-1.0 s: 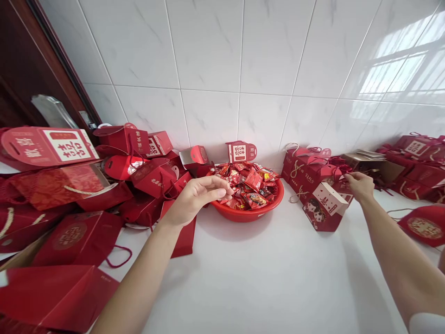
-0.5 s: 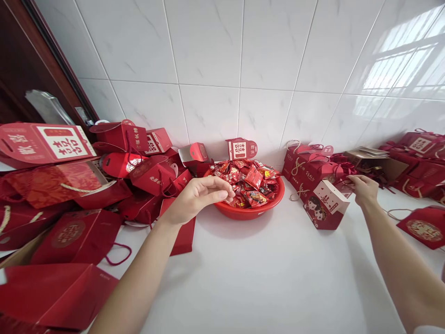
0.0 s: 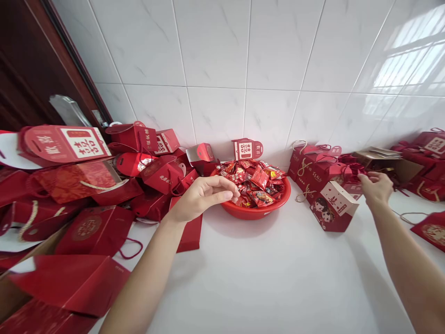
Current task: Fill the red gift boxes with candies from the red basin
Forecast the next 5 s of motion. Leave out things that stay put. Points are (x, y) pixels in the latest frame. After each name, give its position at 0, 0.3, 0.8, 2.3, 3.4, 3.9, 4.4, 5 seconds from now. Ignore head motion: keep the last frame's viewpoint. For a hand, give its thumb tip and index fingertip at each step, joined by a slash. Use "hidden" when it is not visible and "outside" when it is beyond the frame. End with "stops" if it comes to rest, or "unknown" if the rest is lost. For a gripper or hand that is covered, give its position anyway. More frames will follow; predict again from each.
red gift box with gold emblem and cord handles: (163, 174) (163, 174) (166, 174) (235, 229) (241, 259) (240, 250) (240, 246) (240, 246)
left hand: (234, 194)/(238, 194) (227, 184)/(228, 183) (184, 173)/(183, 164) (255, 216)/(249, 193) (216, 252)/(232, 229) (219, 239)/(233, 217) (230, 192)/(236, 185) (225, 194)/(226, 185)
right hand: (356, 173)/(367, 174) (345, 164)/(346, 161) (261, 181)/(254, 186) (251, 215)/(261, 227) (266, 232)/(259, 228) (266, 203)/(268, 205) (256, 195)/(253, 194) (257, 194)/(254, 194)

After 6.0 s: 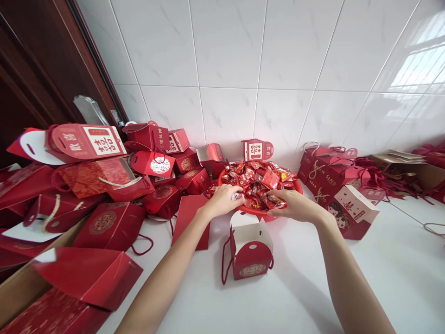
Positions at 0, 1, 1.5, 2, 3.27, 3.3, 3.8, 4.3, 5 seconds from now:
small dark patterned candy: hidden hidden (257, 192) (252, 181) (240, 179) (240, 179) (243, 186) (242, 191) hidden
red candy with white label: hidden hidden hidden hidden (270, 199) (270, 199) (265, 189) (257, 189) (255, 186)
left hand: (245, 199)/(243, 192) (248, 201)/(246, 194) (250, 193)/(248, 181) (254, 189)/(254, 181) (245, 181)/(243, 178) (245, 181)/(243, 178) (246, 188)/(254, 186) (257, 191)/(255, 193) (254, 188)/(249, 192)
right hand: (270, 210)/(266, 194) (264, 200)/(266, 199) (263, 196)/(260, 180) (259, 190)/(262, 170) (274, 200)/(271, 204) (274, 200)/(272, 203) (264, 189)/(269, 185) (256, 190)/(259, 186) (284, 196)/(281, 189)

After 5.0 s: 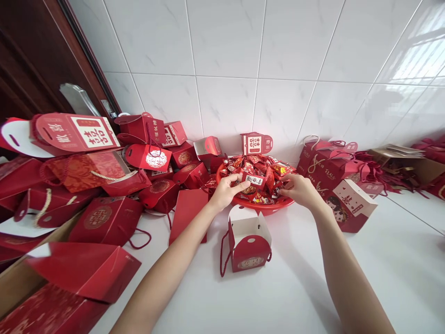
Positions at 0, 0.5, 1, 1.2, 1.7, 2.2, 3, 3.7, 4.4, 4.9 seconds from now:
red and black candy packet: hidden hidden (282, 175) (281, 175) (278, 172) (263, 184) (251, 215) hidden hidden (249, 248)
red and gold snack packet: hidden hidden hidden hidden hidden hidden (245, 183) (245, 183) (264, 184) (250, 199)
left hand: (253, 182)/(248, 186) (253, 182)/(246, 188) (254, 183)/(245, 190) (253, 183)/(243, 190) (254, 183)/(244, 190) (254, 186)/(246, 194) (243, 175)/(242, 180) (245, 184)/(248, 182) (245, 217)/(241, 223) (249, 260)/(228, 240)
right hand: (283, 190)/(280, 183) (284, 191)/(277, 180) (285, 183)/(278, 174) (285, 184)/(278, 175) (279, 176)/(277, 171) (264, 182)/(264, 180) (250, 209)/(241, 210) (256, 193)/(260, 202) (271, 183)/(269, 175) (256, 192)/(259, 185)

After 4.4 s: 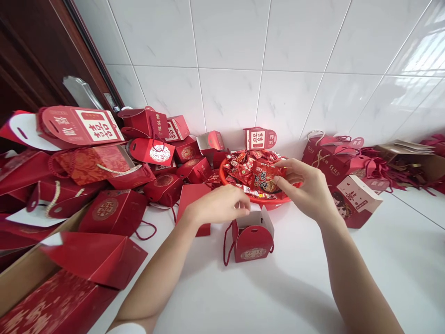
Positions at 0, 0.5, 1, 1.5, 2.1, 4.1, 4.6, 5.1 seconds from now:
red gift box with gold emblem and cord handles: (252, 236) (251, 239) (248, 241) (245, 240) (247, 242) (252, 251) (252, 243) (251, 240)
red and gold snack packet: (268, 179) (254, 194) (252, 207) (243, 232) (244, 233) hidden hidden hidden
left hand: (248, 212)/(244, 217) (251, 253)/(231, 233) (238, 251)/(230, 233) (231, 243)/(228, 228) (235, 246)/(225, 234) (250, 245)/(241, 232) (249, 235)/(246, 218) (247, 232)/(243, 219)
right hand: (274, 178)/(272, 170) (259, 187)/(262, 180) (260, 204)/(259, 201) (254, 221)/(241, 222) (261, 241)/(255, 244) unknown

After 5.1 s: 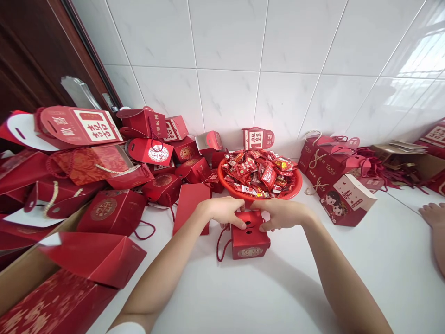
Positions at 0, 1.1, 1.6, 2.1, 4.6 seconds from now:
red gift box with gold emblem and cord handles: (250, 238) (246, 236) (256, 232) (266, 225) (377, 207)
left hand: (246, 229)/(242, 217) (242, 224)/(241, 211) (263, 200)/(265, 180) (267, 198)/(270, 174) (260, 198)/(260, 193)
right hand: (262, 231)/(248, 213) (263, 208)/(257, 200) (255, 205)/(276, 207) (271, 192)/(280, 192) (369, 193)/(387, 183)

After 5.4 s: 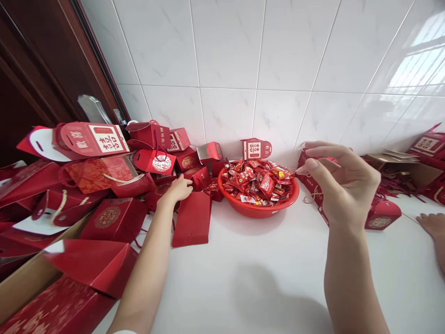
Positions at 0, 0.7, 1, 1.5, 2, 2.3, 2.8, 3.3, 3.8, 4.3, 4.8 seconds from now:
red gift box with gold emblem and cord handles: (212, 195) (228, 213) (246, 246) (244, 252) (243, 241) (245, 238) stops
right hand: (307, 161)/(308, 156) (267, 188)/(264, 182) (254, 241)/(246, 248) (257, 258)/(255, 237) (264, 252)/(265, 231) (262, 240)/(267, 223) (269, 194)/(263, 198) (259, 202)/(252, 189) (259, 204)/(254, 193) (261, 203)/(259, 205) (258, 183)/(265, 186)

